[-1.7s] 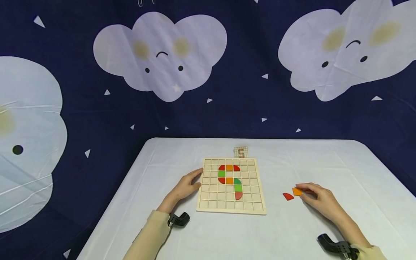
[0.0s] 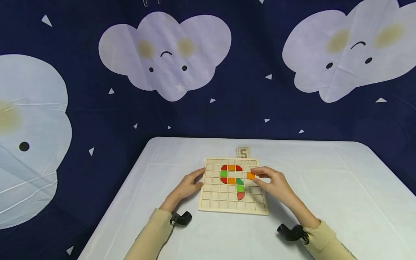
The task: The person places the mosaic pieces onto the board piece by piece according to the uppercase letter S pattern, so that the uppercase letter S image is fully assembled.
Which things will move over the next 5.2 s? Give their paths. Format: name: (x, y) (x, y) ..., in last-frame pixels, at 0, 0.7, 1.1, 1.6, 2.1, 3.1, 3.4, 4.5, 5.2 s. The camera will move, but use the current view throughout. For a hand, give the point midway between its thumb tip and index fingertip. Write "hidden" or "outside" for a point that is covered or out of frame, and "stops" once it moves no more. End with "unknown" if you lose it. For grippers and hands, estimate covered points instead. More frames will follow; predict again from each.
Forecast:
orange square mosaic piece: (251, 176) (233, 189) (232, 195) stops
right hand: (253, 176) (235, 189) (233, 195) (233, 196) (238, 179) (294, 175) (294, 181) (290, 194) (291, 193)

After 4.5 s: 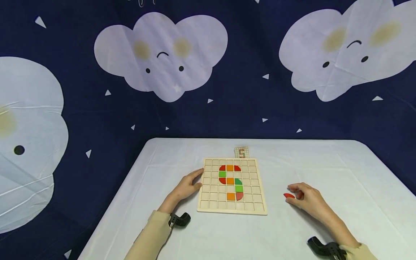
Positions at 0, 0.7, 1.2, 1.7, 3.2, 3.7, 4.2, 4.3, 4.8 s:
red quarter-circle mosaic piece: (289, 196) (289, 194) (289, 194) (288, 192) (274, 173) (242, 173) (228, 180) (226, 182) (222, 193)
right hand: (288, 194) (289, 192) (287, 191) (287, 191) (275, 173) (242, 172) (227, 179) (225, 182) (220, 193)

